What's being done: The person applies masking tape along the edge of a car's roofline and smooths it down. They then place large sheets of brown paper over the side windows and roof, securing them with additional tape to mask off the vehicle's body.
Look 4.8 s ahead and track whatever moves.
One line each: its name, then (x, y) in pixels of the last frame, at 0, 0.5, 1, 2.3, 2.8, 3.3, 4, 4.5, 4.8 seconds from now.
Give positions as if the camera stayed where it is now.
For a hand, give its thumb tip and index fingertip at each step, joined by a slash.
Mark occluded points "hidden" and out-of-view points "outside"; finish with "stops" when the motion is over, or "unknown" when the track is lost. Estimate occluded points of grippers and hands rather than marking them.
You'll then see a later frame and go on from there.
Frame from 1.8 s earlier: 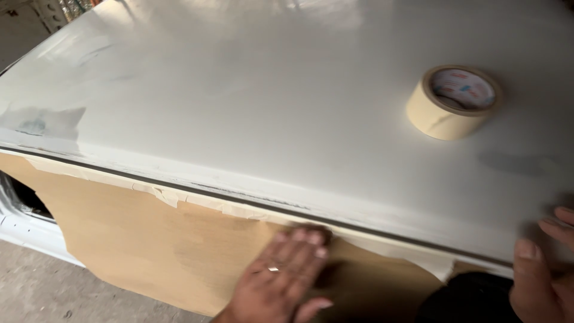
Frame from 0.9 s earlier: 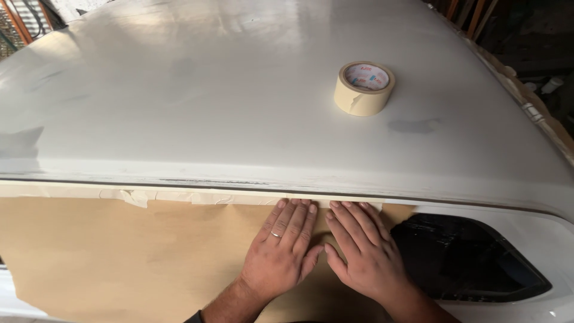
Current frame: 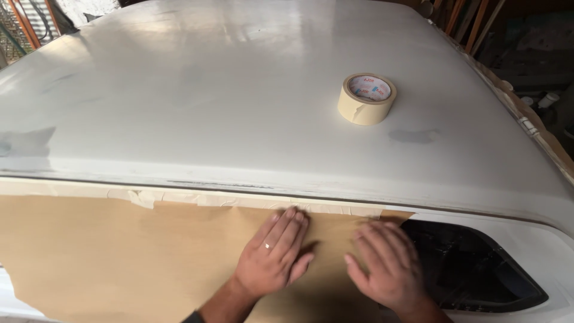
roll of masking tape: (367, 99) (367, 99) (367, 99) hidden hidden (258, 275) outside outside outside
left hand: (308, 245)/(296, 216) (279, 219)/(287, 204) (290, 233)/(291, 209) (206, 307)/(182, 279) (212, 260)/(192, 231) (258, 315)/(246, 297) outside outside outside
right hand: (351, 251)/(363, 228) (355, 230)/(353, 227) (363, 250)/(360, 215) unknown

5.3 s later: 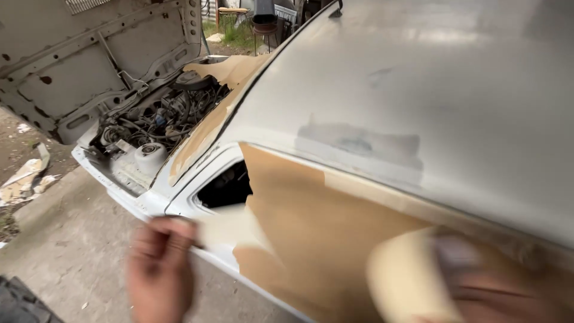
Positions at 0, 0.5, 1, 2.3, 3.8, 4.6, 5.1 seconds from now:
roll of masking tape: (422, 276) (452, 126) stops
strip of masking tape: (235, 231) (249, 221) (283, 201) (283, 193) (294, 239) (288, 236) (289, 236)
left hand: (192, 234)/(188, 237) (258, 220)/(228, 197) (280, 205)/(267, 190) (255, 190)/(252, 183) (239, 171)/(237, 170) (237, 164)/(227, 167) (231, 159)/(222, 160)
right hand: (418, 311)/(457, 312) (450, 191)/(475, 189) (313, 238)/(325, 220) (313, 207)/(318, 204) (319, 233)/(323, 229) (312, 232)/(317, 228) (313, 232)/(318, 228)

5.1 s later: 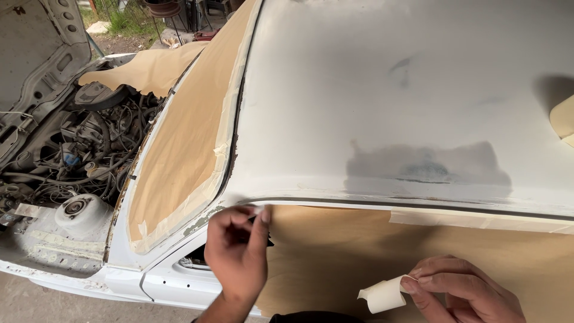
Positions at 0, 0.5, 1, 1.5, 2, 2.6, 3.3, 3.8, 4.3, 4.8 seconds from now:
strip of masking tape: (383, 294) (384, 292) (384, 288) (385, 289) (383, 289) (380, 285) (388, 282) (373, 262) (366, 251) (363, 245)
left hand: (263, 214)/(249, 219) (312, 240)/(320, 224) (298, 225)/(304, 208) (327, 224)/(326, 210) (343, 233)/(353, 215) (333, 234)/(336, 223) (322, 219)/(318, 210) (347, 272)/(327, 235) (337, 266)/(346, 248) (334, 259)/(319, 250)
right hand: (408, 279)/(425, 279) (406, 278)/(423, 278) (407, 278)/(425, 275) (408, 276)/(425, 275) (405, 274)/(421, 273) (403, 273)/(419, 270) (410, 272)/(426, 269) (394, 256)/(411, 249) (394, 249)/(412, 240) (401, 249)/(413, 235)

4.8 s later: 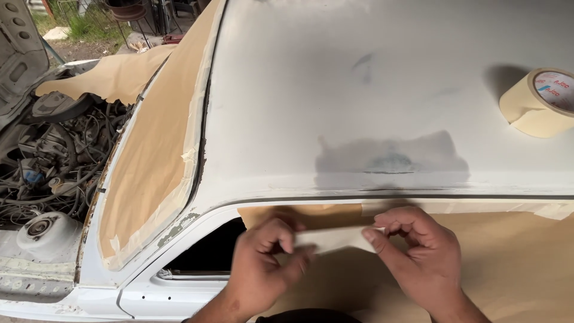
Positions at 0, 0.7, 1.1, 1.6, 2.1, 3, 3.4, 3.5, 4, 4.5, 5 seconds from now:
strip of masking tape: (332, 239) (325, 222) (316, 219) (316, 219) (316, 217) (316, 216) (316, 216) (315, 214) (321, 215) (316, 214) (312, 220)
left hand: (305, 256)/(290, 249) (279, 224)/(276, 223) (274, 220)/(256, 217) (275, 220)/(253, 219) (275, 215)/(253, 216) (274, 213)/(255, 214) (274, 215)/(253, 216) (274, 214)/(253, 215) (271, 211)/(251, 214) (271, 212)/(253, 213) (271, 214)/(253, 218)
right hand: (369, 239)/(379, 224) (368, 219)/(385, 210) (364, 216)/(389, 211) (362, 216)/(387, 211) (359, 213)/(385, 211) (361, 212)/(385, 211) (363, 213)/(387, 211) (362, 212)/(387, 210) (383, 208)/(411, 210) (339, 244)/(343, 216) (330, 253)/(340, 220)

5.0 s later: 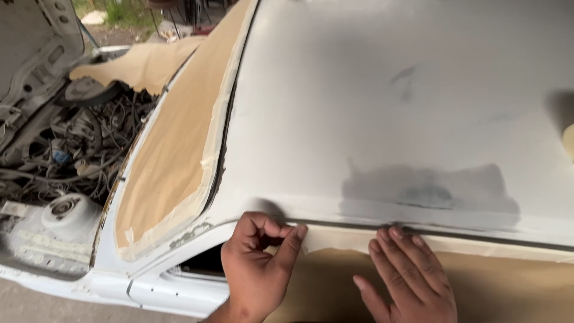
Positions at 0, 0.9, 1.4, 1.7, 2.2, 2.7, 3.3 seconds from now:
strip of masking tape: (341, 238) (340, 238) (354, 242) (361, 232) (362, 230) (352, 233) (347, 223)
left hand: (298, 228)/(279, 232) (277, 231)/(263, 243) (325, 281)/(328, 265) (343, 281)/(364, 258) (339, 279)/(358, 245) (332, 275)/(348, 243) (306, 279)/(305, 237)
right hand: (358, 276)/(373, 242) (313, 290)/(337, 236) (336, 294)/(334, 258) (375, 289)/(377, 254) (384, 283)/(390, 244) (358, 281)/(358, 244) (371, 278)/(387, 238)

